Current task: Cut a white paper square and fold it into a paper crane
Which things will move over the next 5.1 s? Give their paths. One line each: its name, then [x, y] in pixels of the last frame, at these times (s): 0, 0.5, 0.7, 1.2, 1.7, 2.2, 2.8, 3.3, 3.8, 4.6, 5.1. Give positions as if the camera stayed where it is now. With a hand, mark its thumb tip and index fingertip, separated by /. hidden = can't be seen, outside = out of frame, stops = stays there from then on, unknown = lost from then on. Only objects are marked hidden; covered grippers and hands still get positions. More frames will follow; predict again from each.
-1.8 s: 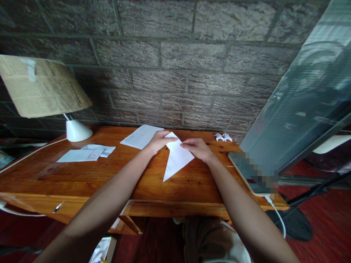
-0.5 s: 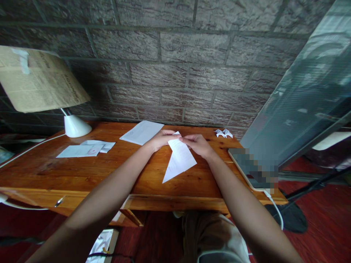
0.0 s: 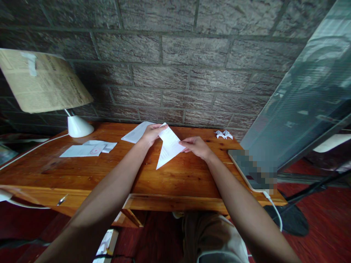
white paper sheet folded into a triangle: [169, 147] [169, 141] [171, 136] [169, 137] [166, 154] [168, 163] [171, 165] [172, 166] [171, 167] [176, 177] [175, 181]
black-handled scissors: hidden hidden [185, 148] [184, 146] [197, 156] [192, 163] [192, 163] [196, 160] [200, 165] [193, 220] [189, 237]
left hand: [169, 125]/[167, 127] [167, 124]/[166, 125] [173, 130]/[169, 128] [173, 134]/[170, 129] [168, 144]/[167, 142] [171, 152]/[171, 148] [174, 167]/[178, 163] [180, 169]/[182, 151] [180, 166]/[183, 151] [179, 182]/[188, 166] [176, 191]/[189, 175]
right hand: [178, 142]/[179, 146] [180, 140]/[182, 144] [183, 136]/[183, 140] [184, 148]/[183, 143] [198, 162]/[202, 158] [184, 163]/[182, 163] [196, 158]/[195, 154] [202, 165]/[199, 159] [205, 165]/[203, 164] [191, 228]/[195, 240] [191, 239]/[191, 243]

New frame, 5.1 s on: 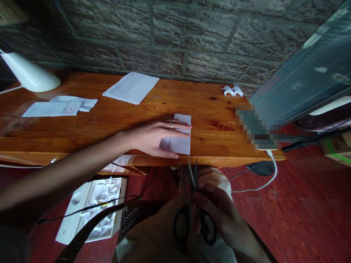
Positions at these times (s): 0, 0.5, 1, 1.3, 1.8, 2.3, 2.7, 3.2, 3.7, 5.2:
white paper sheet folded into a triangle: [175, 142] [175, 142] [174, 141] [175, 142] [175, 142] [176, 146] [176, 149] [179, 150] [183, 146] [184, 146]
black-handled scissors: [194, 196] [188, 191] [186, 191] [187, 190] [188, 190] [189, 190] [191, 187] [192, 186] [193, 180] [196, 182]
left hand: [177, 152]/[193, 135] [172, 156]/[189, 136] [172, 149]/[183, 140] [174, 153]/[186, 139] [179, 145]/[183, 146] unknown
right hand: [194, 193]/[192, 194] [189, 188]/[185, 187] [186, 187]/[183, 188] [187, 185]/[186, 185] [187, 185]/[186, 184] [188, 184]/[186, 184] [191, 180]/[185, 184] [191, 182]/[189, 190] [193, 176]/[190, 182] [195, 181]/[193, 195]

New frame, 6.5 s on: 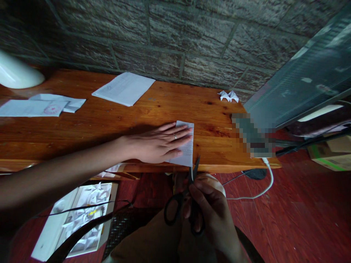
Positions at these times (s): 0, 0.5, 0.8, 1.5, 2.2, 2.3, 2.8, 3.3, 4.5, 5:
white paper sheet folded into a triangle: [180, 153] [180, 154] [180, 154] [180, 154] [181, 154] [181, 154] [181, 156] [180, 155] [182, 158] [182, 166]
black-handled scissors: [191, 187] [191, 191] [190, 180] [191, 183] [191, 177] [192, 179] [212, 193] [210, 193] [199, 193] [196, 191]
right hand: [189, 185]/[186, 199] [189, 188]/[186, 202] [190, 179]/[187, 193] [190, 181]/[185, 193] [192, 175]/[184, 185] [196, 176]/[190, 187] [211, 194]/[206, 198] [211, 195]/[205, 192] [198, 190]/[196, 189] [196, 190]/[194, 198]

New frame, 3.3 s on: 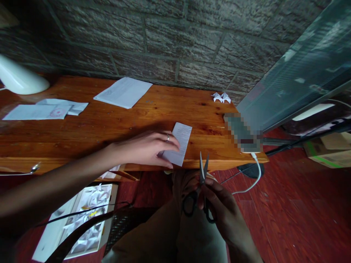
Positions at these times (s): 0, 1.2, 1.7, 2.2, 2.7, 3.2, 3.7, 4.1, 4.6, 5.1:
white paper sheet folded into a triangle: [175, 151] [176, 154] [177, 161] [179, 162] [178, 163] [179, 163] [178, 163] [178, 163] [176, 168] [176, 167]
black-handled scissors: [202, 184] [192, 184] [189, 183] [187, 178] [187, 178] [189, 179] [199, 175] [202, 185] [202, 191] [201, 193]
left hand: [172, 165]/[181, 155] [173, 158]/[185, 157] [177, 156]/[188, 154] [178, 159]/[193, 152] [179, 159]/[193, 154] [178, 159]/[193, 154] [178, 159]/[192, 154] [177, 165]/[192, 151] [170, 184]/[187, 166] [172, 171]/[184, 167]
right hand: [202, 186]/[197, 184] [190, 181]/[189, 181] [188, 181]/[187, 189] [186, 175]/[187, 182] [187, 175]/[186, 183] [189, 176]/[188, 184] [197, 172]/[194, 179] [201, 185]/[200, 190] [201, 189]/[198, 193] [201, 192]/[198, 195]

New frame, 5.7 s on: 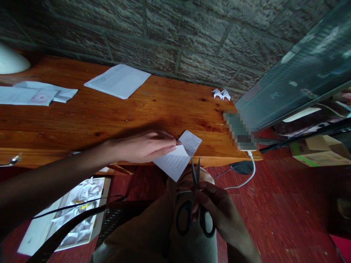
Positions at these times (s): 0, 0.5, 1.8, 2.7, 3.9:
white paper sheet folded into a triangle: [172, 162] [174, 163] [176, 164] [176, 162] [156, 129]
black-handled scissors: [196, 192] [193, 173] [192, 167] [210, 172] [214, 118]
left hand: [173, 149]/[181, 150] [177, 153]/[187, 153] [179, 153]/[193, 148] [178, 153]/[193, 148] [132, 133]/[140, 127]
right hand: [195, 190]/[192, 191] [192, 170]/[190, 175] [194, 166]/[190, 174] [212, 170]/[208, 174] [189, 130]/[185, 117]

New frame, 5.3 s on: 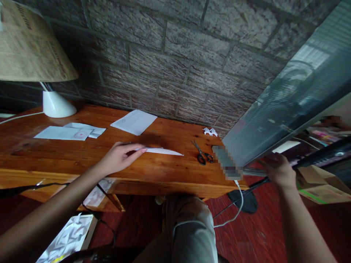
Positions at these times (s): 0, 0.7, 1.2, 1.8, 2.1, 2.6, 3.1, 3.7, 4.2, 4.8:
white paper sheet folded into a triangle: [159, 151] [149, 172] [148, 157] [146, 153] [154, 134] [168, 115] [160, 110] [173, 132] [163, 145] [160, 143]
white paper offcut strip: hidden [162, 155] [139, 119] [80, 129] stops
left hand: [144, 152]/[147, 150] [135, 169]/[148, 163] [135, 163]/[142, 161] [133, 159]/[140, 158] [143, 132]/[139, 138] [159, 118]/[157, 118] [157, 113]/[156, 111] [167, 130]/[169, 129] [169, 125]/[169, 125] [171, 126]/[170, 127]

